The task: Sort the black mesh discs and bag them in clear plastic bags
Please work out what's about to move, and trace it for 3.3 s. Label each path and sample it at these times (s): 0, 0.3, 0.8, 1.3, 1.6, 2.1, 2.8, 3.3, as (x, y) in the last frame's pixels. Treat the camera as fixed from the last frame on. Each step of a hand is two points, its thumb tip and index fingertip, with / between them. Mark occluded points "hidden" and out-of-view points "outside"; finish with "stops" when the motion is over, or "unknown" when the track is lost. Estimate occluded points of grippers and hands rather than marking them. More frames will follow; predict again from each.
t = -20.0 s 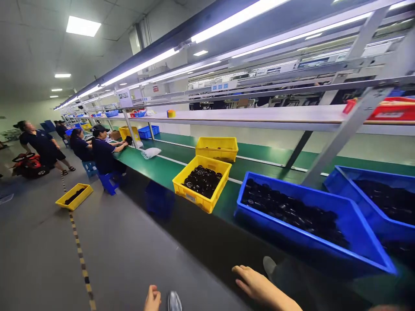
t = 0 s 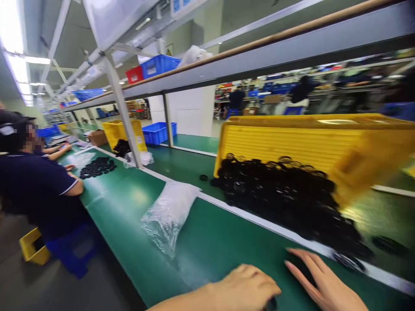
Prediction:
black mesh disc: (270, 303) (273, 294) (290, 279) (288, 281) (281, 296) (285, 310) stops
black mesh disc: hidden (301, 258) (301, 258) (301, 258) (301, 258) (305, 262) (300, 300) outside
left hand: outside/(284, 295) outside/(274, 279) (273, 284)/(264, 268) (250, 248)/(250, 257) (253, 257)/(254, 262) (258, 272)/(268, 280) (255, 281)/(268, 282) (249, 283)/(272, 297)
right hand: (291, 266)/(289, 252) (302, 261)/(299, 250) (291, 268)/(282, 260) (271, 273)/(271, 287) (266, 284)/(267, 280) (302, 262)/(293, 257) (297, 286)/(286, 282) (309, 309)/(297, 305)

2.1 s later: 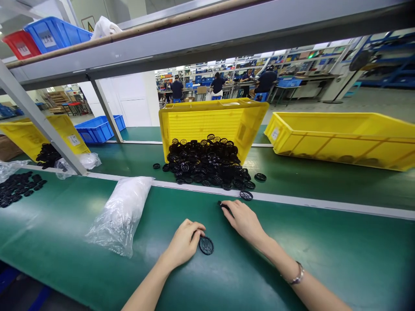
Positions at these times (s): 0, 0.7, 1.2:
black mesh disc: (225, 207) (223, 235) (228, 245)
left hand: (200, 230)/(207, 232) (199, 238)/(207, 234) (196, 242)/(210, 243)
right hand: (224, 209)/(220, 207) (222, 227)/(217, 227) (229, 238)/(224, 238)

